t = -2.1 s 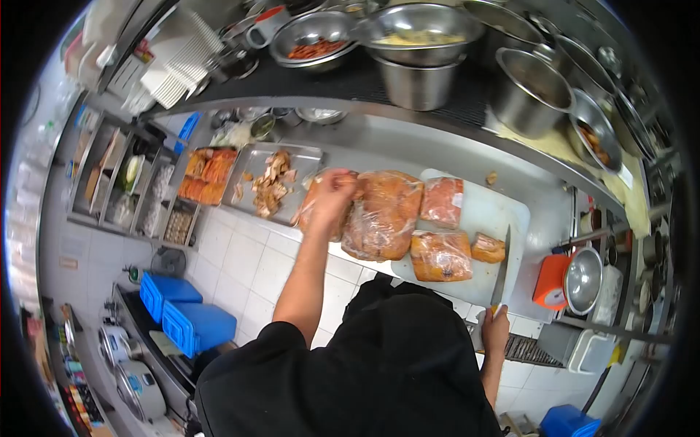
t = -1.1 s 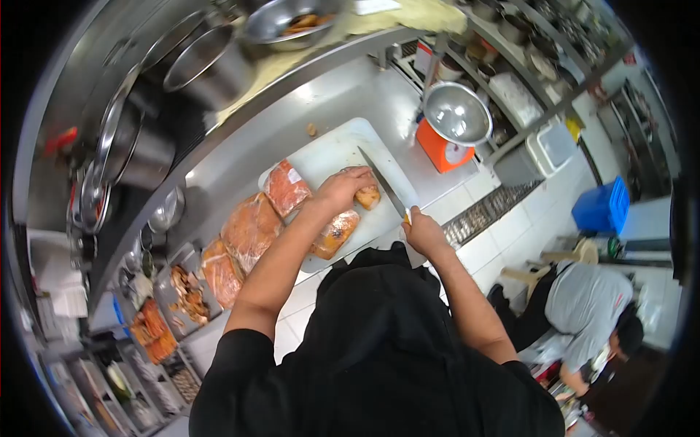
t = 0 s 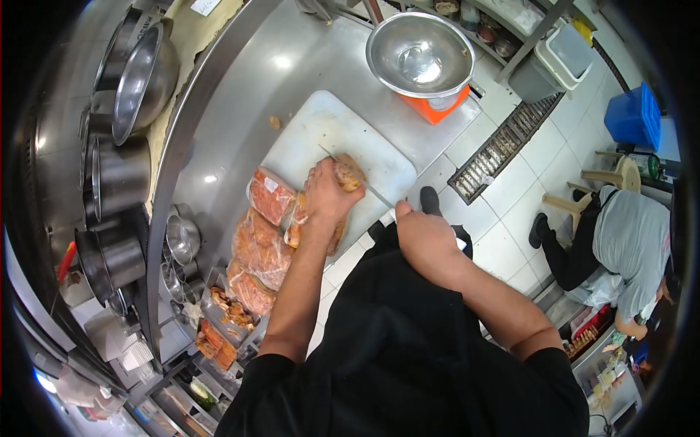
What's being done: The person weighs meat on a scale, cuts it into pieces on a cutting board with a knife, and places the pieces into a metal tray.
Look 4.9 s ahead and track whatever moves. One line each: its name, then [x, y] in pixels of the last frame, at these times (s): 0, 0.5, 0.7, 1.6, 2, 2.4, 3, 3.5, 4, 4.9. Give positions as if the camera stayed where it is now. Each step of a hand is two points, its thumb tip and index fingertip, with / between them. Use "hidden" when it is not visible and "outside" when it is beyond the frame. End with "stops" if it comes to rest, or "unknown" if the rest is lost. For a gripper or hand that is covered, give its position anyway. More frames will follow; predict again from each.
kitchen knife with yellow handle: [372, 191] [371, 191] [353, 171] [375, 166] [389, 177] [382, 169] stops
small roast pork chunk: [347, 174] [349, 174] [347, 173] [344, 166] [335, 139] [312, 140] [340, 63] [418, 53] stops
left hand: [357, 190]/[330, 161] [358, 190]/[331, 158] [359, 189]/[333, 159] [353, 162]/[317, 141] [350, 147]/[327, 125] [322, 146]/[317, 128] [378, 70]/[367, 43] [440, 74]/[417, 35] [447, 75]/[423, 27] [450, 72]/[427, 32]
right hand: [410, 229]/[410, 220] [409, 232]/[411, 221] [391, 210]/[392, 200] [406, 198]/[412, 186] [415, 210]/[421, 198] [411, 203]/[417, 192] [405, 198]/[411, 185] stops

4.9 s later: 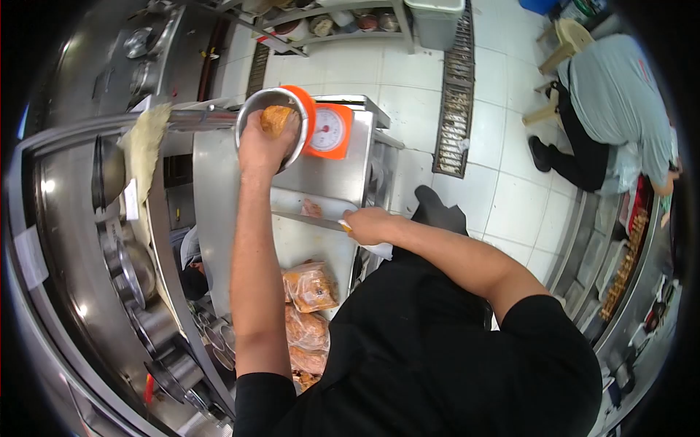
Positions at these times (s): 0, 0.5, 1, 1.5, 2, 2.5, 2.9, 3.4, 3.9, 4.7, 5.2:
kitchen knife with yellow handle: [317, 222] [317, 224] [309, 228] [300, 235] hidden hidden hidden hidden hidden [347, 232] [325, 266]
small roast pork chunk: [277, 120] [214, 263] [231, 323] [261, 341] [287, 404] [314, 436] [307, 426] hidden hidden hidden hidden
small pink pork trimming: [312, 208] [312, 208] [312, 208] [312, 208] hidden hidden hidden hidden hidden [305, 206] [277, 243]
left hand: [295, 127]/[262, 111] [196, 287]/[212, 226] [226, 346]/[223, 292] [255, 353]/[255, 335] [284, 408]/[282, 402] [309, 435]/outside [297, 423]/[298, 423] [294, 421]/[297, 425] [302, 433]/[299, 432] [312, 234]/[292, 222] [281, 268]/[268, 267]
right hand: [355, 233]/[353, 222] [349, 234]/[351, 218] [346, 235]/[349, 220] [339, 243]/[338, 229] [370, 189]/[357, 178] [327, 253]/[314, 238] [326, 258]/[318, 241] [336, 247]/[337, 230] [346, 234]/[335, 220] [382, 258]/[394, 252] [356, 278]/[362, 270]

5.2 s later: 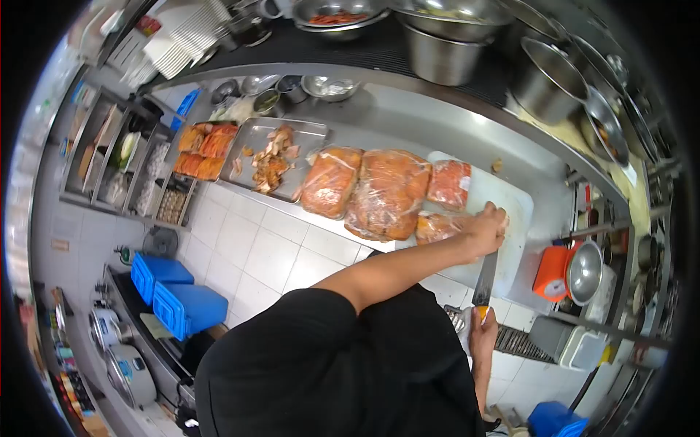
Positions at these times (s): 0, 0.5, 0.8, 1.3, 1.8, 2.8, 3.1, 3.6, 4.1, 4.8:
kitchen knife with yellow handle: [486, 279] [366, 180] [478, 204] [475, 288] [506, 284] [483, 261] [484, 257] [485, 243] [491, 208] [489, 218]
small pink pork trimming: [502, 222] [267, 157] hidden hidden hidden hidden hidden hidden hidden hidden
plastic-wrapped roast pork slab: [441, 227] [441, 227] [441, 227] [453, 241] [489, 250] [490, 251] [490, 250] [490, 250] [496, 246] [496, 248]
left hand: [498, 237]/[500, 220] [278, 157]/[267, 150] [314, 177]/[305, 164] [431, 264]/[455, 218] [467, 270]/[503, 231] [465, 265]/[485, 222] stops
right hand: [475, 310]/[477, 313] [389, 215]/[405, 207] [471, 246]/[482, 253] [456, 320]/[460, 329] [482, 316]/[487, 323] [464, 305]/[473, 312] [465, 304]/[474, 312] [470, 291]/[476, 293] [478, 257]/[488, 258] [477, 264]/[487, 266]

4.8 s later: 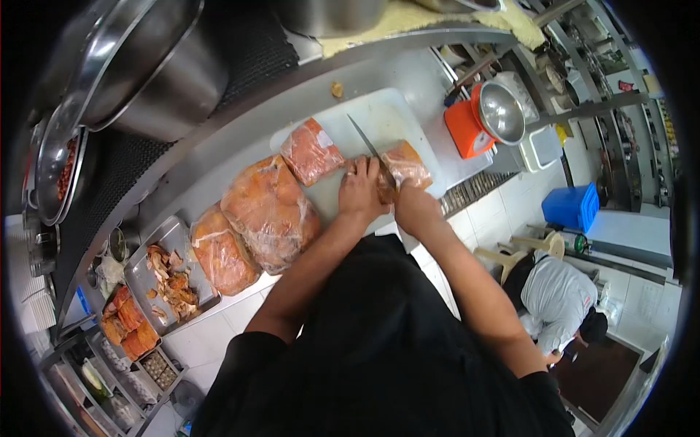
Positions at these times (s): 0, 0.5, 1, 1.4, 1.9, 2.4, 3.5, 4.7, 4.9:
kitchen knife with yellow handle: [374, 152] [381, 170] [388, 179] [385, 174] [393, 186] [389, 181] [389, 182] [430, 192] [419, 192]
pork end slice: hidden hidden hidden hidden [383, 194] [382, 209] [180, 290] hidden hidden
left hand: [387, 207]/[374, 159] [385, 208]/[375, 160] [386, 208]/[376, 159] [387, 207]/[375, 158] [374, 207]/[372, 180] [384, 227]/[375, 204] [186, 281]/[177, 284] [392, 204]/[370, 151] [392, 201]/[385, 151]
right hand: [401, 202]/[411, 192] [402, 215]/[415, 210] [411, 224]/[420, 217] [403, 216]/[414, 210] [412, 227]/[422, 221] [413, 226]/[423, 217] [413, 224]/[424, 206] [444, 241]/[454, 237] [435, 240]/[446, 235]

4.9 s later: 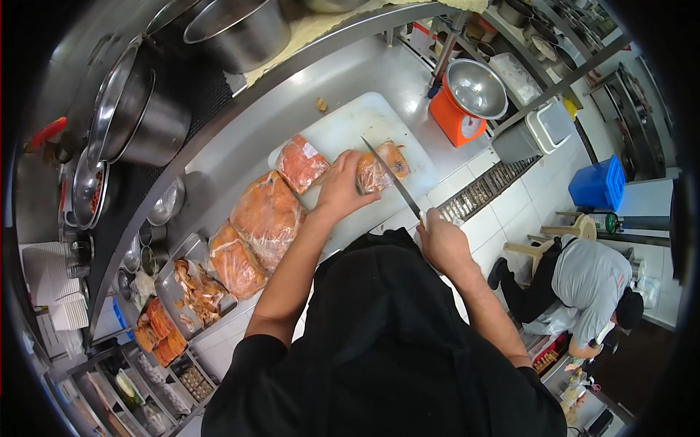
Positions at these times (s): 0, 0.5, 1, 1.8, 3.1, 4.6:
kitchen knife with yellow handle: [396, 182] [390, 178] [386, 176] [369, 151] [405, 173] [413, 173]
plastic-wrapped roast pork slab: [382, 167] [389, 163] [389, 164] [397, 147] stops
cut roast pork block: hidden hidden hidden [374, 173] [346, 196] [491, 81]
left hand: [375, 196]/[357, 150] [381, 190]/[370, 155] [380, 190]/[369, 154] [381, 186]/[367, 151] [361, 208]/[344, 185] [504, 94]/[482, 68]
right hand: [420, 228]/[432, 222] [417, 224]/[423, 216] [414, 221]/[420, 209] [398, 195]/[401, 189] [428, 208]/[438, 199] [437, 206]/[435, 202]

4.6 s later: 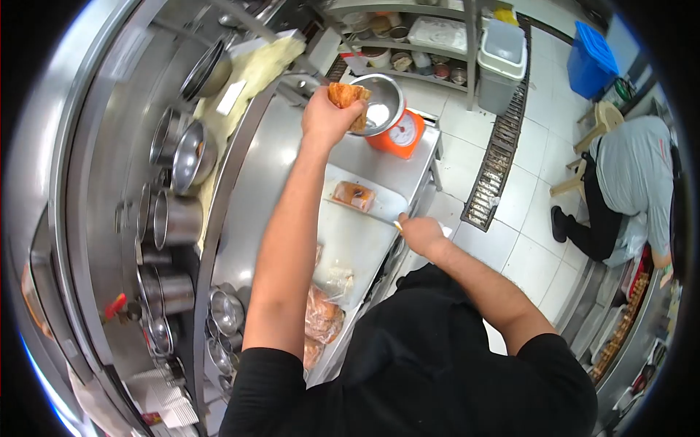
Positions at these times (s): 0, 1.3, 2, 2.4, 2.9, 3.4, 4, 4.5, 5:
kitchen knife with yellow handle: [370, 215] [375, 214] [374, 216] [363, 234] [369, 242] [363, 237] [337, 227] [341, 222] [360, 253]
cut roast pork block: [349, 103] [373, 99] [329, 204] [345, 241] [347, 241] [347, 238] [346, 240] [338, 259] [345, 256]
left hand: [364, 104]/[337, 98] [389, 110]/[354, 91] [335, 195]/[321, 193] [333, 232]/[321, 233] [338, 233]/[330, 230] [338, 230]/[330, 228] [336, 234]/[328, 231] [338, 259]/[319, 253] [359, 262]/[328, 247]
right hand: [408, 229]/[407, 225] [413, 232]/[409, 224] [410, 231]/[409, 226] [396, 257]/[403, 248] [401, 266]/[411, 258] [394, 257]/[403, 250] [373, 243]/[374, 239] [378, 241]/[383, 232] [390, 269]/[396, 261]

